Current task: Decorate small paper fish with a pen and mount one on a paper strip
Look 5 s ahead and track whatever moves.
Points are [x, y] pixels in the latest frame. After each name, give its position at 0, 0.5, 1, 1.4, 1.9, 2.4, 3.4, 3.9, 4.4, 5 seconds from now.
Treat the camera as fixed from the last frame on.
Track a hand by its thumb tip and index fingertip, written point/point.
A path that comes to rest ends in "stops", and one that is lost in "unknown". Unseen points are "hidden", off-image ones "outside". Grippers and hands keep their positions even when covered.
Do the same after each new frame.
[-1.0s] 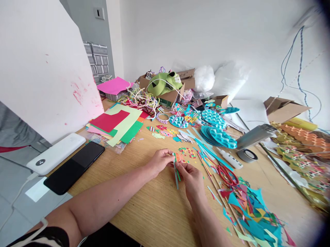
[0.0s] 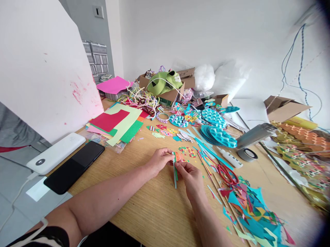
small orange paper fish: [177, 157] [177, 157] [176, 157] [177, 158] [177, 157] [178, 157] [176, 157] [175, 156] [175, 156] [170, 149]
light blue paper strip: [175, 174] [176, 176] [177, 175] [178, 176] [177, 175] [177, 175] [177, 176] [178, 163] [188, 164] [180, 152]
green paper strip: [177, 173] [179, 175] [179, 175] [179, 175] [179, 175] [179, 174] hidden hidden hidden [179, 150]
left hand: [178, 157]/[175, 156] [179, 157]/[176, 159] [176, 156]/[175, 160] [177, 157]/[176, 161] [178, 158]/[175, 160] [179, 159]/[176, 161] [177, 159]/[175, 160] [178, 159]/[177, 158] [181, 163]/[180, 161] [175, 153]/[173, 153]
right hand: [174, 162]/[174, 167] [174, 162]/[173, 167] [174, 162]/[174, 168] [174, 162]/[174, 168] [175, 163]/[175, 168] [175, 162]/[176, 169] [174, 163]/[174, 168] [177, 161]/[178, 165] [181, 162]/[181, 162] [200, 175]/[211, 185]

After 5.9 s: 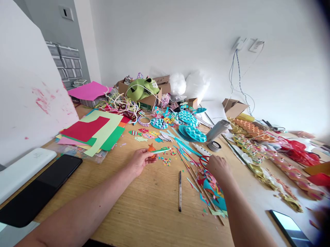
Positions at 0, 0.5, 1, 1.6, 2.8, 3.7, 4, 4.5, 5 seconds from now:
light blue paper strip: [161, 151] [162, 151] [158, 145] [158, 146] [163, 147] [163, 145] [163, 145] [165, 146] hidden
green paper strip: [161, 150] [161, 149] [156, 144] [156, 145] [159, 146] stops
red-handled scissors: [204, 161] [195, 155] [159, 166] stops
right hand: [212, 164]/[209, 163] [187, 157]/[188, 160] [155, 164]/[163, 171] stops

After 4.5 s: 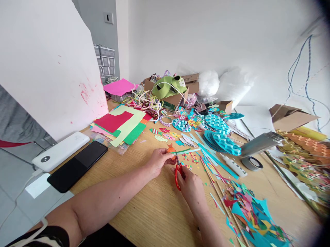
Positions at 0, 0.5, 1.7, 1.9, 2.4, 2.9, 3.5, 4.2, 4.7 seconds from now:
small orange paper fish: [171, 150] [171, 150] [172, 151] [172, 151] [165, 146] [168, 146] [181, 161] [171, 151] [170, 150]
light blue paper strip: [189, 151] hidden hidden hidden [176, 161] stops
red-handled scissors: [178, 172] [179, 172] [178, 173] [179, 173] [175, 179] [163, 196] [163, 198] stops
left hand: [177, 155]/[175, 156] [177, 156]/[175, 156] [178, 156]/[175, 156] [178, 156]/[175, 156] [173, 149]/[169, 150] [172, 151]/[170, 152] [179, 163]/[178, 164] [170, 149]/[169, 154] [169, 150]/[167, 154]
right hand: [175, 169]/[179, 178] [175, 169]/[180, 178] [176, 169]/[179, 179] [176, 169]/[179, 179] [170, 175]/[176, 184] [167, 200]/[162, 195] [189, 162]/[186, 163] [184, 158]/[180, 158] [180, 156]/[178, 156]

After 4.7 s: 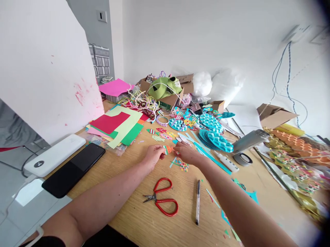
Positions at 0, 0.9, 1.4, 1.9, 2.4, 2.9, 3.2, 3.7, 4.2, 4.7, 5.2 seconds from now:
small orange paper fish: [168, 150] [167, 149] [167, 149] [166, 148] [169, 149] [172, 150] [173, 151] [176, 156] [173, 154] [174, 157] [174, 157]
light blue paper strip: [173, 161] [172, 160] [171, 157] [174, 155] [173, 158] [176, 159] [176, 161] [179, 167] [187, 161] [179, 165] [179, 168]
left hand: [167, 150]/[165, 154] [166, 150]/[165, 153] [165, 149]/[164, 153] [165, 148]/[165, 151] [170, 149]/[170, 151] [170, 151]/[171, 151] [171, 152]/[172, 152] [175, 155]/[175, 157] [175, 154]/[174, 156] [175, 157]/[175, 157] [176, 157]/[175, 157]
right hand: [177, 155]/[175, 156] [178, 156]/[177, 156] [177, 157]/[177, 158] [180, 155]/[179, 158] [176, 161]/[176, 164] [178, 162]/[179, 166] [177, 165]/[179, 170] [175, 162]/[175, 166] [184, 159]/[182, 161] [175, 161]/[175, 166] [175, 161]/[175, 167]

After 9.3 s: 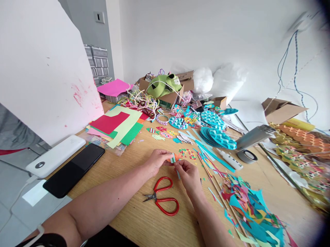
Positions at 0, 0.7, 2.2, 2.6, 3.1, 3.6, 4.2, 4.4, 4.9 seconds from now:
small orange paper fish: [175, 158] [175, 158] [169, 149] [166, 146] [169, 148] [174, 152] [174, 155] [174, 152] [171, 150]
light blue paper strip: [177, 169] [177, 169] [172, 156] [171, 153] [172, 156] [176, 162] [176, 165] [175, 161] [173, 159]
left hand: [177, 156]/[175, 158] [177, 157]/[176, 158] [170, 149]/[169, 149] [167, 147]/[165, 147] [170, 150]/[168, 150] [172, 154]/[172, 152] [175, 156]/[172, 155] [173, 153]/[171, 152] [172, 152]/[170, 151]
right hand: [173, 161]/[174, 167] [174, 162]/[175, 167] [199, 156]/[199, 158] [175, 162]/[173, 163] [176, 162]/[172, 163] [186, 154]/[184, 160] [180, 157]/[180, 155] [181, 156]/[179, 159] [182, 156]/[181, 160]

